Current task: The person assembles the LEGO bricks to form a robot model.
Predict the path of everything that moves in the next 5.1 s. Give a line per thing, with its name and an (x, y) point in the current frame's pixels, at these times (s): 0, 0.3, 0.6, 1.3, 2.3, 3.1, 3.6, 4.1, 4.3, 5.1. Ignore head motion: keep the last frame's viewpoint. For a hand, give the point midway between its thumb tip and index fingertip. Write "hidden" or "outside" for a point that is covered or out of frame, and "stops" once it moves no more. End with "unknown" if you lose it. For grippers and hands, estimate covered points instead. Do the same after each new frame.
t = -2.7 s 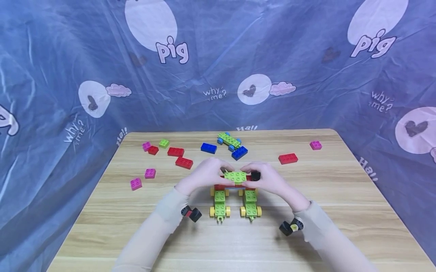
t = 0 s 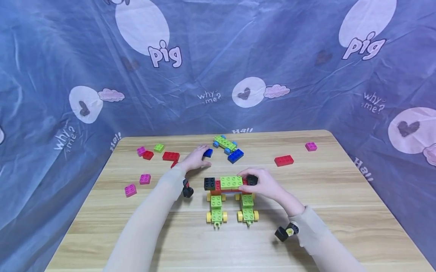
blue rectangular brick: (207, 153) (206, 153) (206, 155) (206, 156) (209, 157) (213, 154) (226, 165) (231, 176) stops
left hand: (214, 156) (213, 155) (211, 155) (212, 156) (217, 157) (224, 155) (238, 167) (243, 178) stops

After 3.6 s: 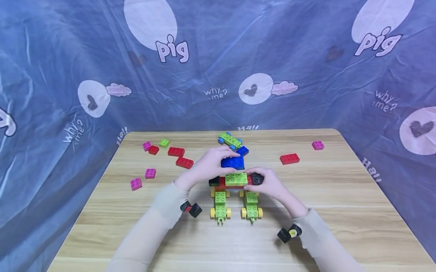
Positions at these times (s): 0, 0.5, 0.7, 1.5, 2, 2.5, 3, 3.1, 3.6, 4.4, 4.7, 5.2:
blue rectangular brick: (232, 162) (238, 173) stops
left hand: (243, 165) (248, 176) stops

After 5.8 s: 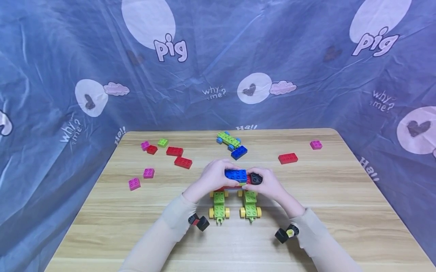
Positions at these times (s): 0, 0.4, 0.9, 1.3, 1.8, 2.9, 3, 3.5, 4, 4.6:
left hand: (245, 177) (245, 177) (245, 177) (244, 175) (234, 177) stops
right hand: (248, 181) (248, 182) (248, 182) (248, 182) (248, 178) (256, 156) (255, 155) (250, 154) (245, 156) (246, 159)

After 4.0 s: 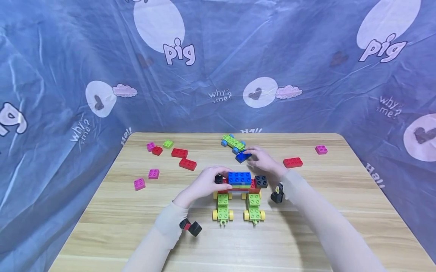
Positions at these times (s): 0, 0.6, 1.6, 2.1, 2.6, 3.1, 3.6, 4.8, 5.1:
blue rectangular brick: (243, 156) (244, 157) (245, 158) (247, 160) (249, 161) (252, 157) (254, 156) (241, 172) (241, 173)
right hand: (250, 159) (250, 162) (250, 159) (252, 161) (254, 162) (257, 158) (258, 156) (244, 173) (244, 175)

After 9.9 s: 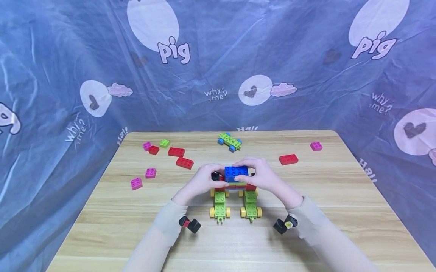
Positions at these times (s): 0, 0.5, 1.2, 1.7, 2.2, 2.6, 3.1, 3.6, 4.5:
left hand: (234, 179) (233, 180) (233, 176) (217, 165) (196, 157) (192, 158) (193, 163) stops

